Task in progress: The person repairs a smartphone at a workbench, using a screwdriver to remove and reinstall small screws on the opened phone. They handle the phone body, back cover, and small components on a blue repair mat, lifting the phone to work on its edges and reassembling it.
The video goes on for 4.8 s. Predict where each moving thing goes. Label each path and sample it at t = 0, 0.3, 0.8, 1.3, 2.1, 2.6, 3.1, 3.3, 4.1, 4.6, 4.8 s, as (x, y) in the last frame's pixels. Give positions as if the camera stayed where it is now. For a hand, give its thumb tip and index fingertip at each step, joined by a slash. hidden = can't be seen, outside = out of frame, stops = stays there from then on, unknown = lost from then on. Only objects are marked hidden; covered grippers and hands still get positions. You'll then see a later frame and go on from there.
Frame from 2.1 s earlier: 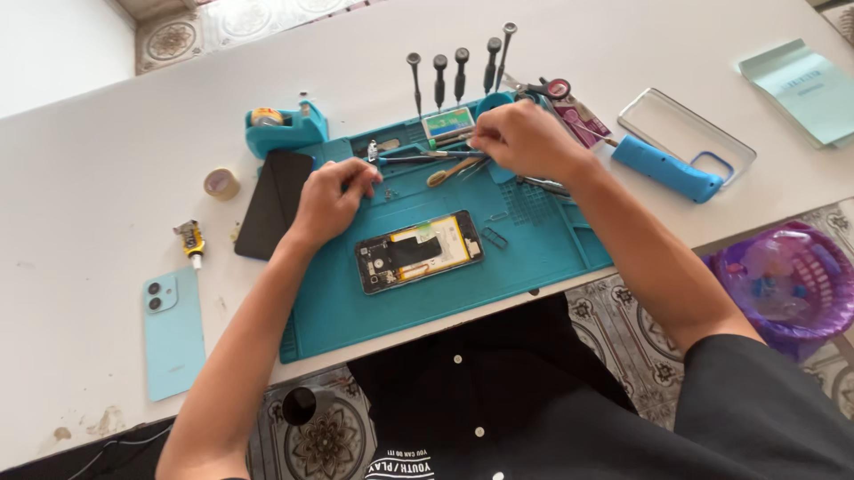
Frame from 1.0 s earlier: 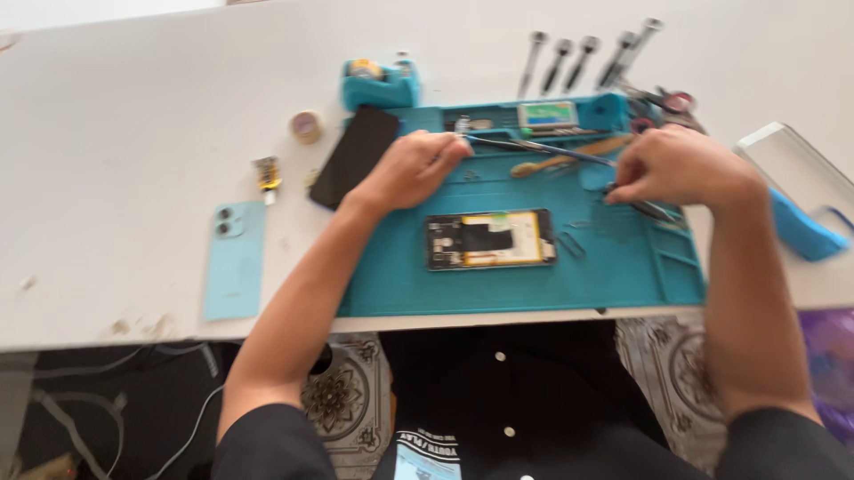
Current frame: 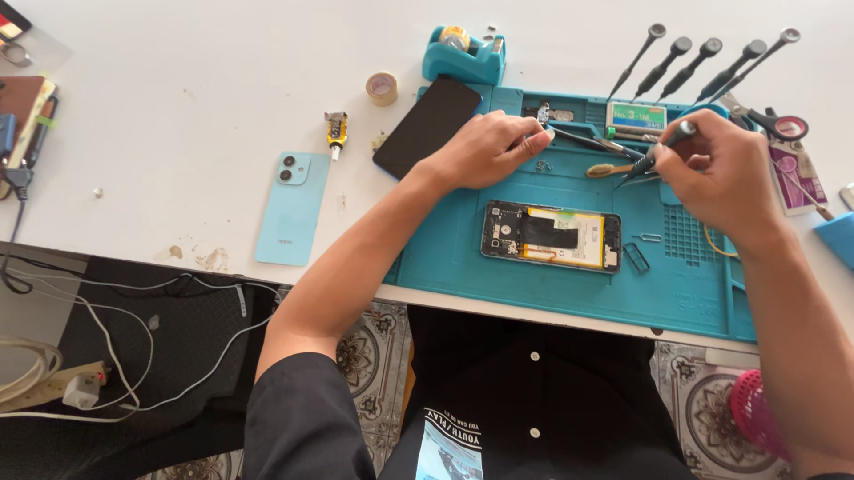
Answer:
grey-green precision screwdriver: (654, 155) (660, 140) (659, 137) (659, 159) (699, 153) (678, 159) (681, 159) (681, 161) (680, 162) (675, 163) (670, 166)
left hand: (548, 140)/(532, 145) (556, 141)/(544, 143) (544, 155)/(550, 144) (539, 168)/(550, 166) (572, 169)/(572, 153) (592, 192)/(592, 174) (597, 191)/(592, 180) (596, 191)/(589, 181) (592, 187)/(589, 181) (589, 187)/(587, 181) (592, 194)/(596, 172)
right hand: (662, 149)/(666, 147) (644, 158)/(664, 135) (637, 156)/(681, 96) (637, 165)/(673, 146) (675, 154)/(695, 127) (657, 157)/(684, 123) (655, 158)/(682, 123) (655, 162)/(679, 126) (651, 167)/(671, 130) (647, 170)/(667, 131) (644, 173)/(660, 134)

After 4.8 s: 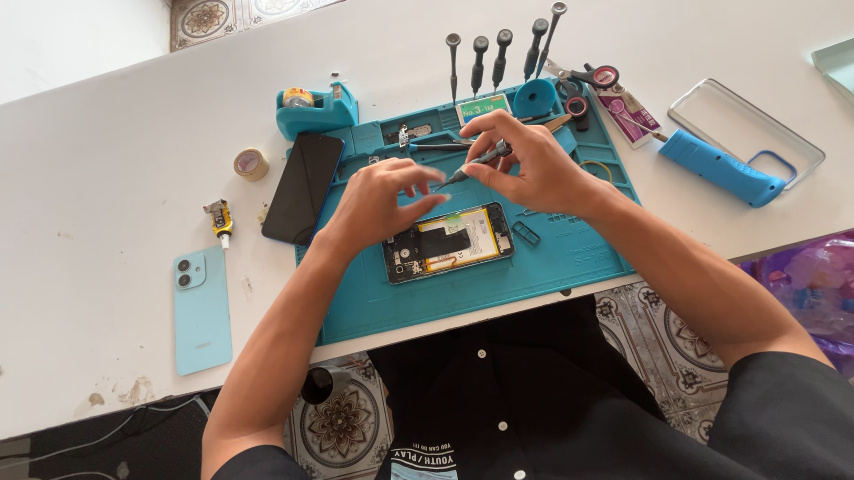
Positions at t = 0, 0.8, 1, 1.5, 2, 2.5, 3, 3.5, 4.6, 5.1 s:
grey-green precision screwdriver: (478, 163) (511, 161) (509, 164) (502, 166) (501, 167) (503, 165) (502, 173) (497, 176) (502, 169) (498, 161)
left hand: (444, 202)/(441, 182) (454, 283)/(474, 198) (454, 285)/(473, 202) (442, 192)/(442, 180) (433, 181)/(436, 181) (417, 158)/(424, 167) (418, 164)/(425, 173) (408, 155)/(414, 167) (412, 186)/(417, 187) (415, 153)/(416, 166)
right hand: (470, 172)/(466, 136) (496, 165)/(486, 144) (495, 167)/(482, 145) (481, 189)/(479, 155) (476, 191)/(476, 160) (483, 183)/(471, 158) (485, 189)/(468, 178) (480, 196)/(472, 173) (480, 193)/(476, 162) (475, 175)/(475, 162)

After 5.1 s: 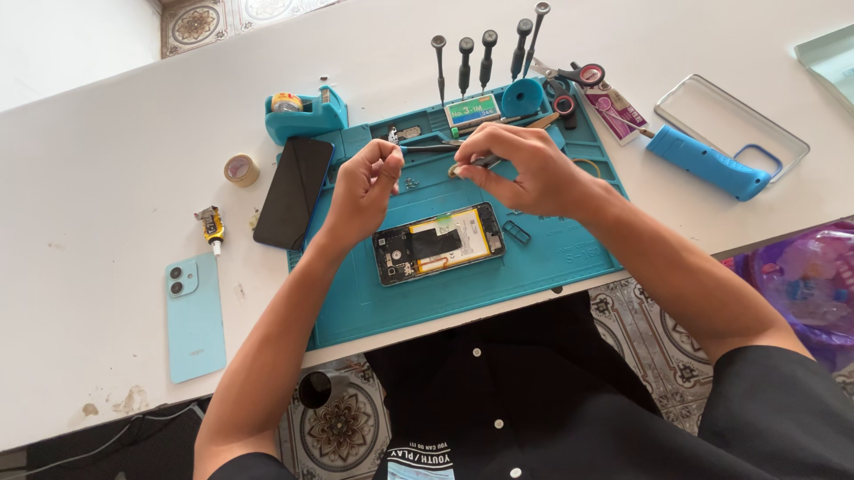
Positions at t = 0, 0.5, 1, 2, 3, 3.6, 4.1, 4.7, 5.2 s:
grey-green precision screwdriver: (483, 161) (451, 172) (451, 172) (475, 161) (497, 167) (496, 173) (490, 182) (492, 179) (499, 172)
left hand: (402, 155)/(404, 168) (411, 162)/(415, 179) (411, 161)/(415, 180) (410, 163)/(429, 169) (430, 184)/(435, 195) (430, 185)/(436, 197) (415, 164)/(419, 176) (378, 149)/(384, 157) (405, 193)/(403, 185)
right hand: (461, 176)/(460, 162) (454, 186)/(458, 178) (452, 186)/(454, 177) (463, 168)/(462, 156) (484, 175)/(470, 162) (481, 191)/(474, 173) (465, 205)/(461, 170) (483, 207)/(463, 174) (480, 200)/(475, 163)

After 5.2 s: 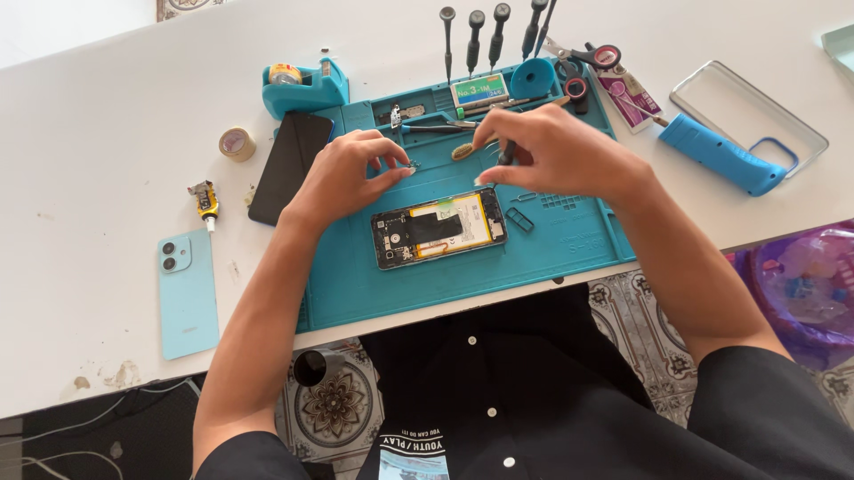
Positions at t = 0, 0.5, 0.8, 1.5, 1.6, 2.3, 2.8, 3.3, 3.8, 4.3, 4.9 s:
grey-green precision screwdriver: (506, 156) (505, 159) (504, 157) (499, 167) (498, 168) (506, 158) (506, 159) (492, 149) (478, 157) (474, 161) (512, 171)
left hand: (407, 174)/(405, 166) (409, 170)/(403, 166) (400, 154)/(393, 153) (404, 139)/(404, 161) (409, 142)/(406, 167) (412, 142)/(409, 168) (418, 146)/(422, 166) (420, 146)/(421, 172) (421, 151)/(424, 176) (423, 156)/(428, 179) (448, 203)/(454, 185)
right hand: (485, 185)/(481, 146) (481, 188)/(475, 147) (487, 188)/(483, 151) (471, 193)/(460, 158) (485, 200)/(468, 158) (484, 182)/(487, 146) (500, 187)/(481, 161) (467, 167)/(469, 151) (459, 172)/(461, 159) (455, 176)/(453, 161) (493, 196)/(494, 187)

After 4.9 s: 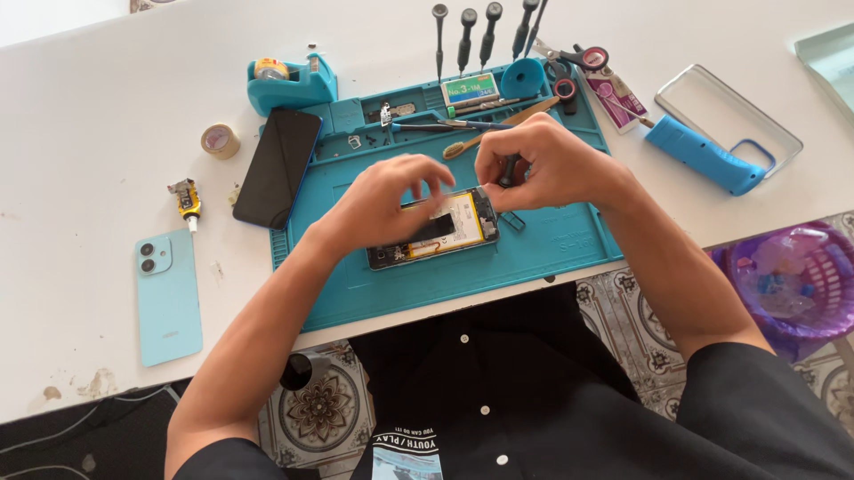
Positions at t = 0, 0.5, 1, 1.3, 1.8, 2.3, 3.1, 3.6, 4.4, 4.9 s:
grey-green precision screwdriver: (508, 169) (501, 184) (503, 208) (515, 211) (538, 230) (524, 235) (518, 236) (518, 236) (517, 237) (545, 247)
left hand: (443, 202)/(449, 183) (471, 283)/(488, 227) (469, 273)/(477, 226) (474, 248)/(473, 230) (478, 235)/(481, 210) (474, 225)/(471, 219) (469, 223)/(465, 216) (465, 223)/(463, 217) (469, 226)/(466, 219) (473, 248)/(472, 218)
right hand: (489, 194)/(490, 186) (490, 207)/(487, 201) (484, 226)/(485, 217) (498, 226)/(499, 210) (530, 234)/(551, 232) (514, 240)/(534, 238) (508, 242)/(524, 241) (508, 244)/(523, 240) (507, 244)/(522, 240) (537, 229)/(565, 224)

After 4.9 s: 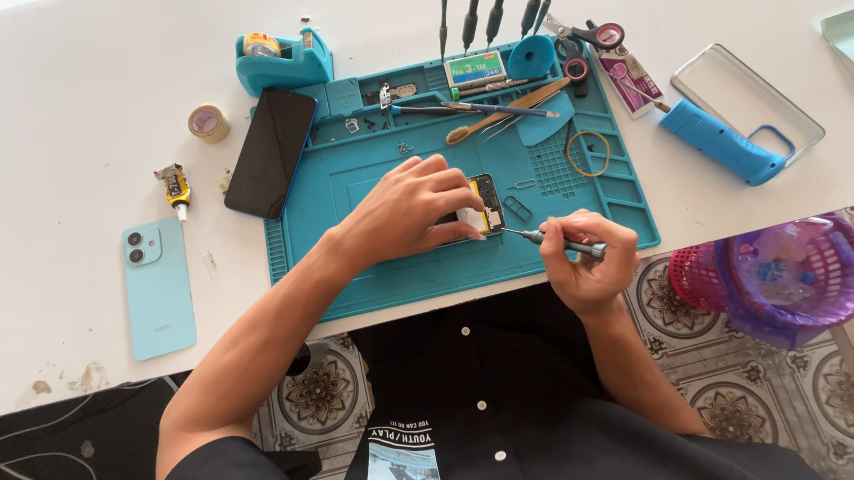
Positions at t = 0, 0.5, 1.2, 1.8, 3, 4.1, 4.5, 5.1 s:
grey-green precision screwdriver: (558, 243) (554, 243) (500, 218) (509, 211) (521, 193) (517, 192) (520, 188) (518, 202)
left hand: (481, 243)/(479, 210) (464, 260)/(448, 169) (453, 261)/(441, 182) (457, 264)/(450, 189) (469, 232)/(454, 217) (461, 219)/(454, 214) (459, 225)/(464, 188) (455, 223)/(459, 192)
right hand: (549, 223)/(580, 219) (544, 221)/(573, 220) (479, 226)/(484, 206) (481, 218)/(488, 198) (502, 174)/(520, 173) (495, 172)/(515, 172) (499, 168)/(517, 167) (487, 200)/(506, 195)

